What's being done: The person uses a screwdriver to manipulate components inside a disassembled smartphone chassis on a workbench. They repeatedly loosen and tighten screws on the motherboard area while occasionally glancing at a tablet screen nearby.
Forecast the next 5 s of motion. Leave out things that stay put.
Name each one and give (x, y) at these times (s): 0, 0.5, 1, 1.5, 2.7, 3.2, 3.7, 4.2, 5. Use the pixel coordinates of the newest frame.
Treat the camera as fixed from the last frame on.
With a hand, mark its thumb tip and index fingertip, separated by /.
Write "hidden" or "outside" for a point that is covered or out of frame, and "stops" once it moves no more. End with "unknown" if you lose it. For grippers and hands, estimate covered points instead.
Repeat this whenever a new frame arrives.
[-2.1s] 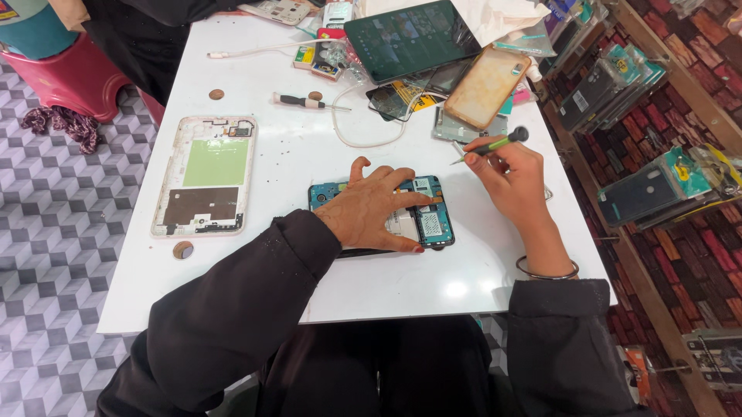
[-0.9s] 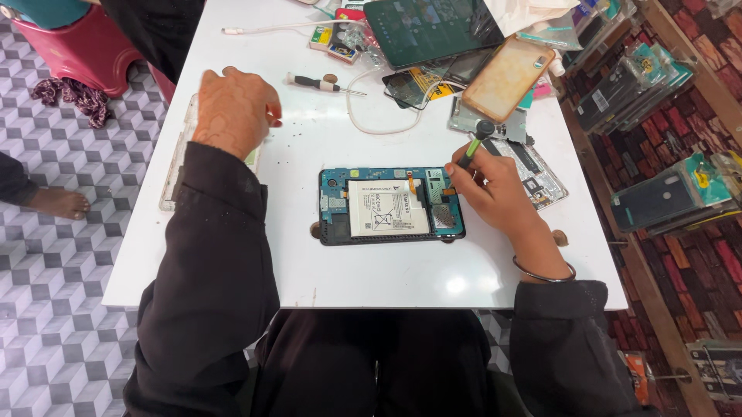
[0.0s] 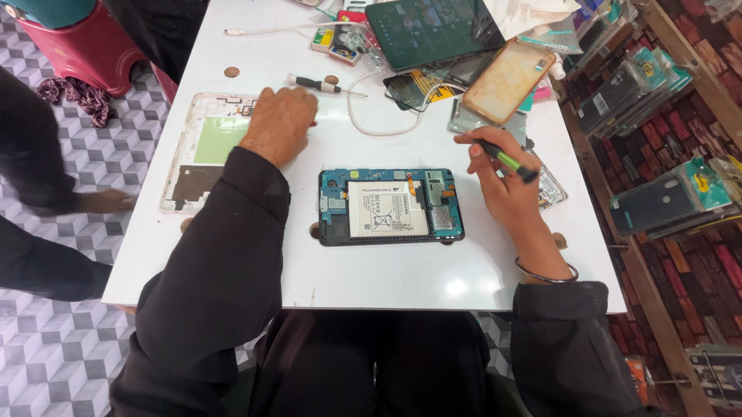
green and black screwdriver: (503, 159) (475, 184) (471, 182) (470, 176) (440, 173) (483, 40) (399, 94) (345, 188) (331, 194)
left hand: (301, 120)/(309, 117) (408, 168)/(394, 147) (422, 176)/(399, 150) (423, 174)/(397, 154) (319, 193)/(332, 170) (325, 199)/(330, 175) (326, 193)/(334, 174) (317, 181)/(326, 165) (313, 183)/(329, 166)
right hand: (472, 147)/(471, 137) (446, 168)/(455, 157) (434, 179)/(446, 169) (435, 168)/(458, 166) (425, 178)/(432, 165) (477, 55)/(484, 25) (373, 105)/(384, 86) (340, 186)/(329, 185) (333, 203)/(326, 197)

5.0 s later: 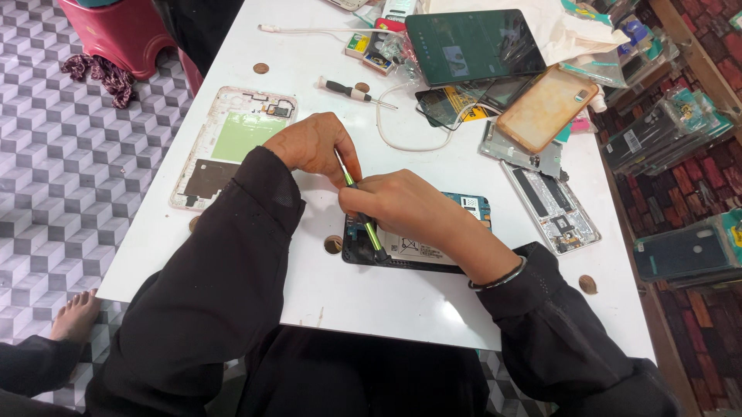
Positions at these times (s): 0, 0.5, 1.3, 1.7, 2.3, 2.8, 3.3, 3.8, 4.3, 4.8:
green and black screwdriver: (361, 206) (359, 209) (353, 206) (348, 202) (415, 179) (413, 157) (398, 155) (392, 163) (389, 167) (372, 180)
opened phone chassis with blue board and white battery: (416, 232) (417, 231) (419, 231) (418, 228) (425, 230) (431, 232) stops
left hand: (338, 191)/(357, 175) (336, 190)/(354, 176) (335, 185)/(354, 173) (332, 179)/(354, 169) (353, 194)/(369, 179) (361, 197)/(376, 183) (360, 197)/(374, 189) (362, 202)/(372, 189) (363, 202)/(368, 189) (359, 198)/(357, 188)
right hand: (361, 215)/(356, 208) (358, 214)/(356, 208) (360, 202)/(349, 200) (358, 205)/(343, 194) (402, 179)/(376, 179) (411, 156)/(418, 124) (384, 185)/(421, 108) (375, 194)/(411, 119) (374, 199)/(405, 130) (374, 196)/(383, 157)

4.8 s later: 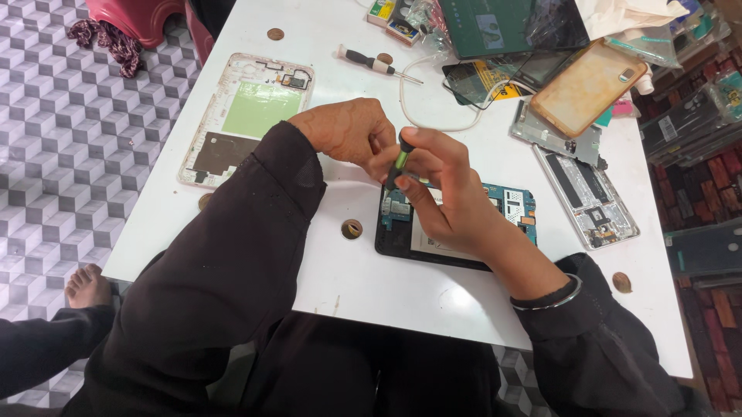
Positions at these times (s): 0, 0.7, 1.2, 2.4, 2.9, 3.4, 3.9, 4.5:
green and black screwdriver: (399, 164) (406, 150) (408, 156) (409, 177) (410, 180) (413, 170) (422, 166) (431, 167)
opened phone chassis with blue board and white battery: (454, 222) (490, 221) stops
left hand: (378, 182)/(376, 171) (400, 172)/(410, 146) (400, 174)/(405, 161) (482, 87)/(492, 38) (486, 79)/(488, 30) (461, 51)/(465, 42) (410, 205)/(415, 186) (415, 201)/(427, 190)
right hand: (399, 182)/(414, 139) (393, 169)/(416, 125) (390, 185)/(424, 132) (397, 192)/(410, 152) (395, 193)/(408, 155) (391, 202)/(416, 134) (428, 174)/(442, 138) (475, 303)/(465, 146)

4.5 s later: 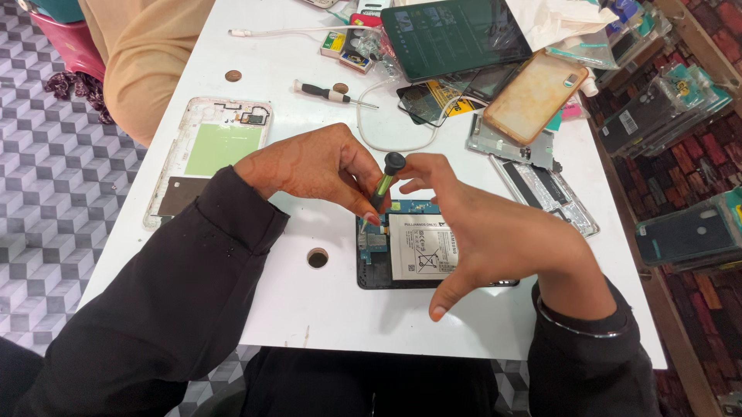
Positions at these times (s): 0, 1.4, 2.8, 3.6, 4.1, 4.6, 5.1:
green and black screwdriver: (381, 190) (340, 180) (323, 197) (323, 193) (317, 198) (324, 210) (321, 208)
left hand: (369, 224)/(381, 212) (344, 222)/(349, 217) (333, 233)/(352, 216) (337, 225)/(351, 223) (328, 235)/(352, 217) (327, 243)/(346, 227) (325, 240)/(347, 230)
right hand: (433, 321)/(411, 167) (469, 77)/(477, 50) (463, 79)/(469, 53) (462, 75)/(468, 54) (446, 84)/(446, 63) (460, 75)/(466, 50) (459, 76)/(464, 56)

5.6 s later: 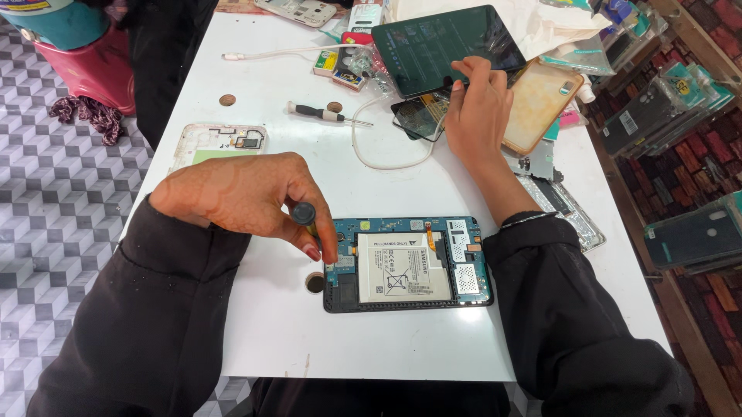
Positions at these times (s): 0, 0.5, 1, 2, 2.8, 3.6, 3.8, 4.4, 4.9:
green and black screwdriver: (312, 232) (320, 219) (318, 231) (327, 225) (323, 231) (318, 238) stops
left hand: (319, 262)/(341, 255) (323, 249)/(345, 244) (311, 249)/(343, 257) (329, 251)/(353, 247) (326, 265)/(344, 263) (318, 267)/(330, 264) (318, 268)/(330, 266) (317, 270)/(332, 265) (315, 261)/(337, 261)
right hand: (459, 85)/(463, 62) (441, 92)/(443, 67) (456, 84)/(462, 68) (447, 89)/(454, 69) (445, 84)/(461, 65) (437, 88)/(450, 66) (427, 99)/(428, 78) (434, 93)/(444, 69) (437, 90)/(446, 73)

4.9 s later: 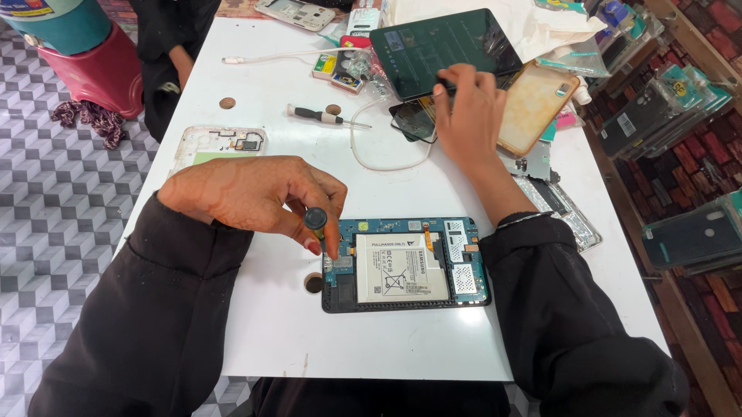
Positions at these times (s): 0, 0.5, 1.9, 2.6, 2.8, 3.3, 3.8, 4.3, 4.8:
green and black screwdriver: (320, 235) (323, 235) (318, 239) (318, 243) (317, 243) (318, 243) (317, 249) (337, 231) (341, 228)
left hand: (316, 258)/(338, 258) (317, 256)/(332, 257) (316, 267)/(328, 262) (314, 269)/(329, 265) (312, 268)/(329, 265) (312, 268)/(329, 265) (312, 265)/(337, 264) (330, 260)/(343, 251) (325, 247)/(347, 241)
right hand: (439, 88)/(448, 72) (431, 95)/(443, 68) (441, 86)/(452, 71) (425, 99)/(428, 82) (442, 87)/(450, 76) (430, 96)/(432, 78) (448, 87)/(467, 68) (442, 84)/(455, 69) (352, 231)/(349, 172)

